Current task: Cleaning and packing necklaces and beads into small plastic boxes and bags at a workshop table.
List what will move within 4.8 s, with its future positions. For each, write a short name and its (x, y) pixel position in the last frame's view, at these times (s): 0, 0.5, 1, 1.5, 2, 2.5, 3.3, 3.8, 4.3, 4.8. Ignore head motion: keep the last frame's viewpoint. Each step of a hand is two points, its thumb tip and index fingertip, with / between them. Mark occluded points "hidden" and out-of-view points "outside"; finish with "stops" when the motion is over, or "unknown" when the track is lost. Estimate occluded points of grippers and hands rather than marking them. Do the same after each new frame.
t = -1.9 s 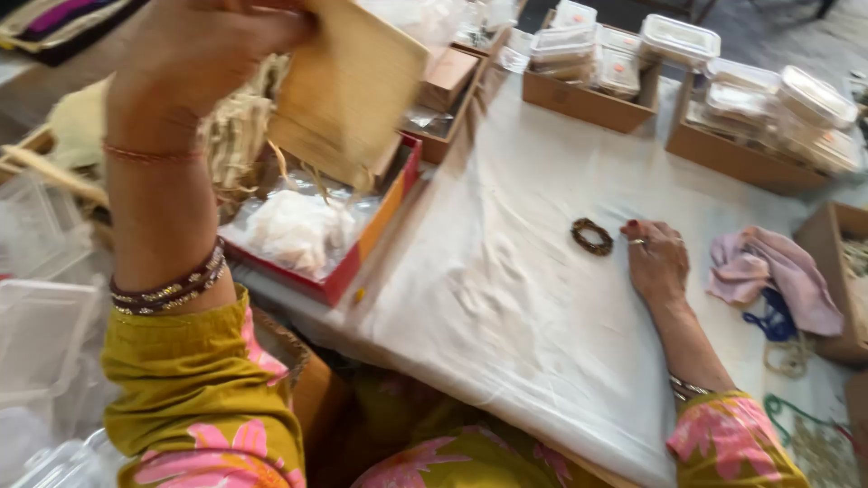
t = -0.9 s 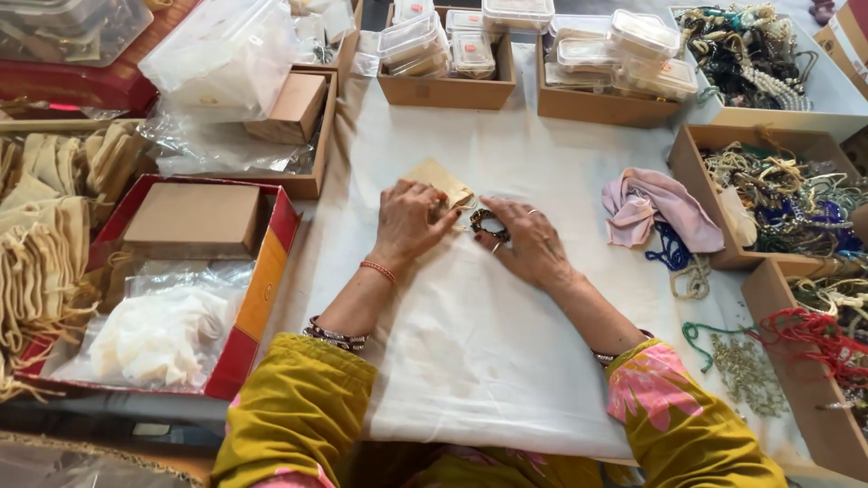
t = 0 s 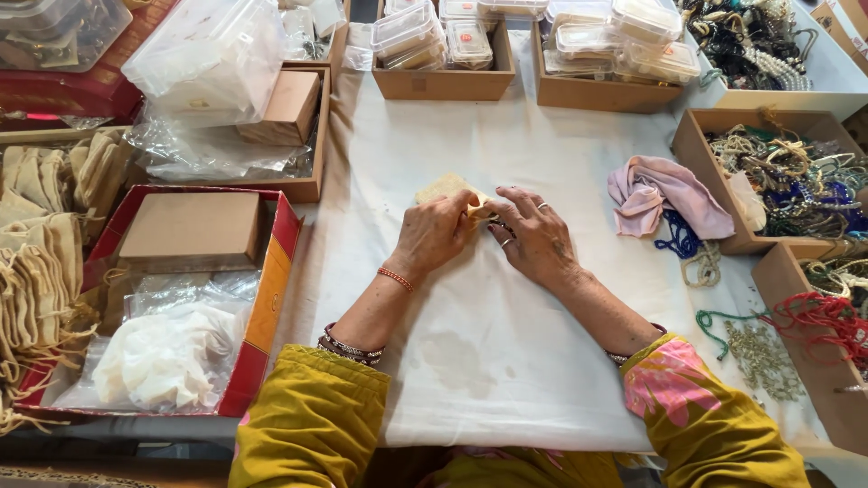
beige drawstring pouch: (452, 197) (457, 197) (457, 196) (431, 177) (446, 190) (462, 203) (464, 201) stops
left hand: (469, 212)/(470, 203) (473, 217)/(469, 217) (470, 222)/(470, 220) (450, 203)/(448, 179) (459, 218)/(471, 205) (483, 237)/(480, 229) (476, 230)/(486, 211) (477, 227)/(472, 229) (485, 228)/(474, 230) (465, 212)/(458, 220)
right hand: (495, 229)/(490, 202) (497, 228)/(495, 216) (528, 194)/(533, 194) (499, 222)/(503, 200) (502, 222)/(499, 212) (494, 223)/(488, 209) (494, 231)/(488, 220) (491, 233)/(494, 220) (497, 232)/(493, 216) (496, 252)/(482, 212)

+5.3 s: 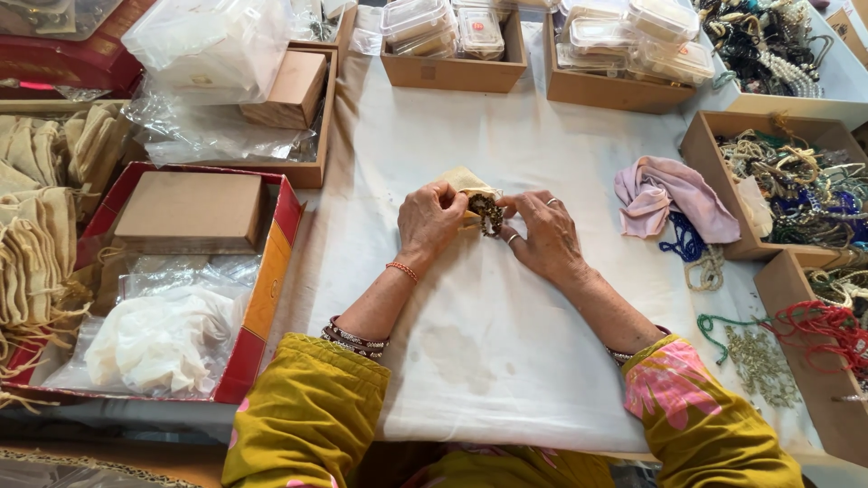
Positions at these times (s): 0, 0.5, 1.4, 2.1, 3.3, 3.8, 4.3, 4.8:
beige drawstring pouch: (464, 186) (473, 194) (477, 194) (478, 194) (510, 201) (509, 201) (501, 213) (510, 205)
left hand: (460, 194)/(456, 207) (491, 221)/(487, 222) (493, 223)/(486, 220) (495, 231)/(489, 221) (483, 186)/(480, 184) (487, 191)/(484, 187) (476, 182)/(475, 181) (489, 196)/(481, 208)
right hand: (504, 231)/(502, 201) (511, 222)/(509, 209) (504, 222)/(506, 210) (513, 216)/(515, 210) (533, 195)/(535, 191) (529, 201)/(536, 196) (502, 216)/(507, 206) (528, 193)/(517, 195)

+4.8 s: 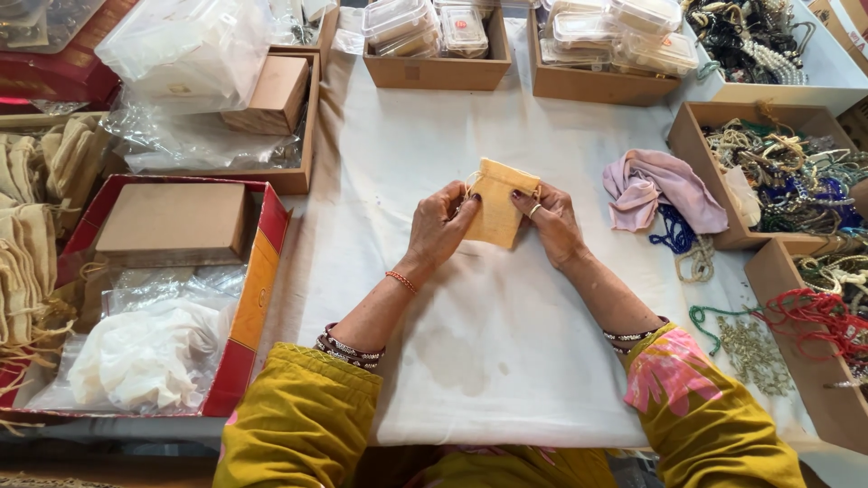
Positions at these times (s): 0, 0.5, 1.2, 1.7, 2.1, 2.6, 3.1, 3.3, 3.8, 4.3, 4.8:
beige drawstring pouch: (499, 205) (493, 214) (490, 222) (490, 223) (483, 216) (489, 220) (495, 223) (492, 229) (500, 231) (492, 207) (489, 230)
left hand: (477, 196)/(470, 209) (488, 206)/(487, 201) (473, 199)/(471, 199) (480, 199)/(480, 202) (466, 202)/(457, 176) (489, 228)/(484, 207) (483, 223)/(483, 205) (470, 226)/(480, 212) (491, 255)/(496, 229) (479, 215)/(485, 199) (472, 214)/(476, 186)
right hand: (517, 192)/(507, 194) (506, 206)/(499, 194) (509, 203)/(506, 198) (523, 188)/(511, 196) (513, 201)/(503, 197) (511, 213)/(505, 198) (520, 223)/(510, 207) (516, 216)/(508, 208) (533, 199)/(525, 193) (496, 219)/(494, 190) (505, 218)/(503, 206)

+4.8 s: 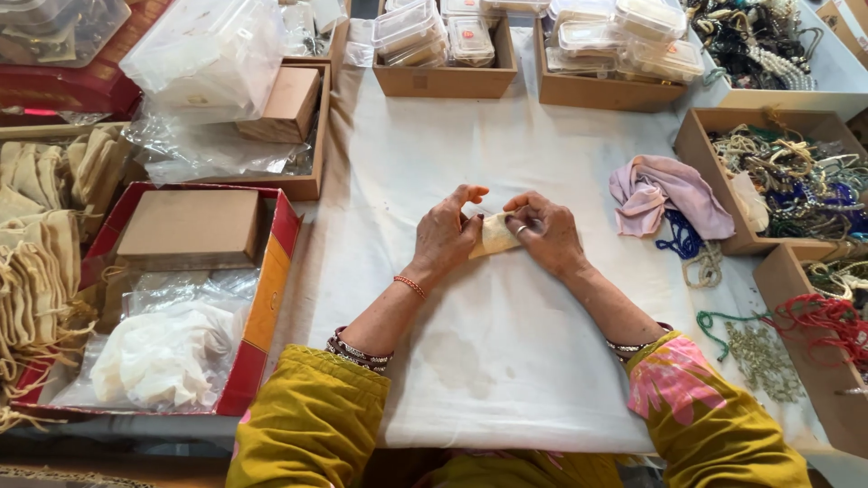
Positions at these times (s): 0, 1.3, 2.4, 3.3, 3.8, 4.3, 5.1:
beige drawstring pouch: (496, 235) (478, 239) (499, 222) (491, 230) (488, 234) (486, 239) (547, 198)
small clear plastic box with red sticker: hidden hidden hidden hidden hidden (479, 184) (463, 197)
left hand: (479, 219)/(482, 191) (470, 215)/(472, 184) outside unknown
right hand: (512, 223)/(510, 210) (493, 225)/(491, 214) (517, 206)/(519, 198) (511, 216)/(508, 207) (501, 236)/(501, 207) (484, 251)/(482, 217) (536, 211)/(550, 184)

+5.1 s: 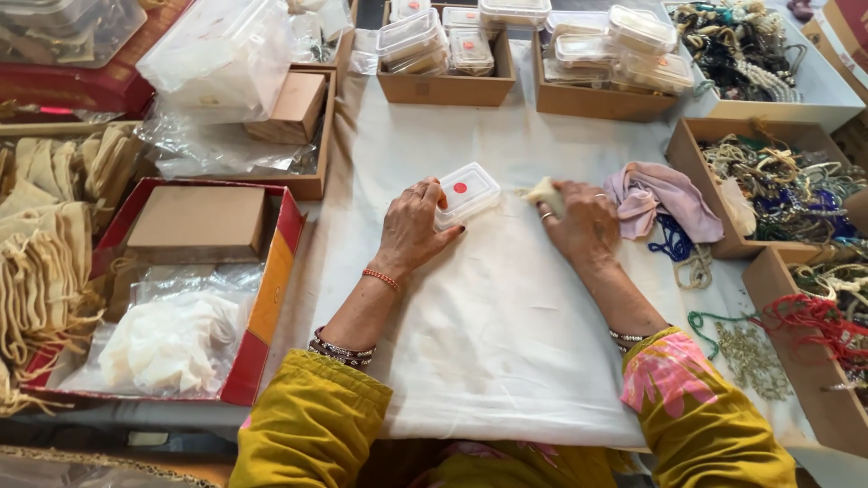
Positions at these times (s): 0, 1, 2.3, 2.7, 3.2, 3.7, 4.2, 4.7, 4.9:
beige drawstring pouch: (547, 197) (570, 194) (552, 195) (549, 195) (551, 180) (484, 239) (489, 238) (497, 240) (497, 242)
small clear plastic box with red sticker: (464, 195) (487, 220) (474, 214) (469, 208) (473, 213) (486, 230) (489, 229) (497, 233) (495, 235)
left hand: (462, 230)/(441, 205) (484, 237)/(477, 202) (448, 191)/(446, 197) (435, 196)/(429, 171) (443, 194)/(438, 198) (461, 210)/(461, 205) (467, 228)/(465, 200) (487, 255)/(488, 210) (486, 271)/(493, 226)
right hand: (535, 210)/(549, 184) (512, 212)/(515, 201) (551, 191)/(555, 183) (551, 208)/(556, 185) (566, 187)/(567, 172) (502, 227)/(496, 216) (513, 215)/(515, 210) (532, 203)/(526, 207) (525, 209)/(517, 213)

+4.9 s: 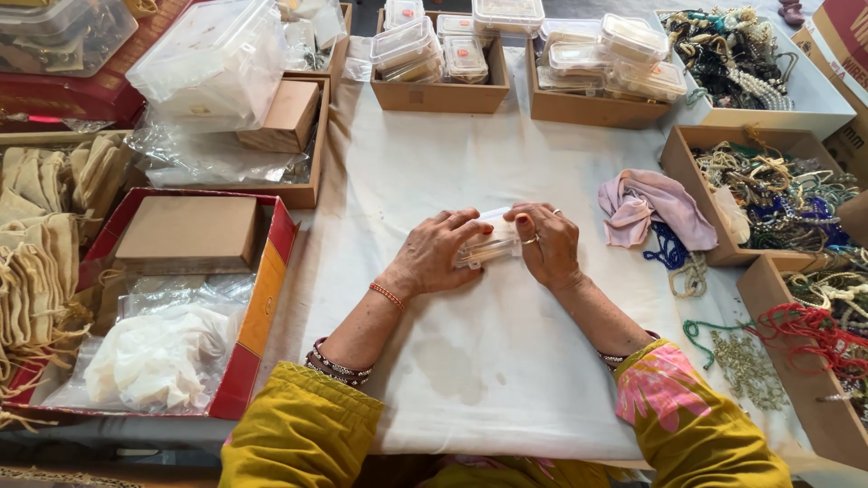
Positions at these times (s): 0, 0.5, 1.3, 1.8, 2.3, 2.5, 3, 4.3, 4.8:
beige drawstring pouch: (491, 245) (473, 219) stops
small clear plastic box with red sticker: (490, 239) (472, 215) (467, 214) (470, 214) (472, 213) (472, 212) (472, 211) (477, 214) (471, 219)
left hand: (480, 275)/(487, 229) (471, 240)/(462, 208) (461, 216)/(456, 198) (463, 215)/(458, 198) (465, 224)/(459, 201) (469, 229)/(459, 200) (469, 230)/(460, 202) (469, 245)/(465, 206) (468, 223)/(457, 190)
right hand: (519, 212)/(511, 216) (525, 201)/(520, 217) (495, 227)/(492, 214) (490, 226)/(490, 223) (505, 214)/(498, 218) (488, 228)/(488, 221) (494, 224)/(484, 224) (506, 210)/(508, 194) (490, 228)/(495, 192)

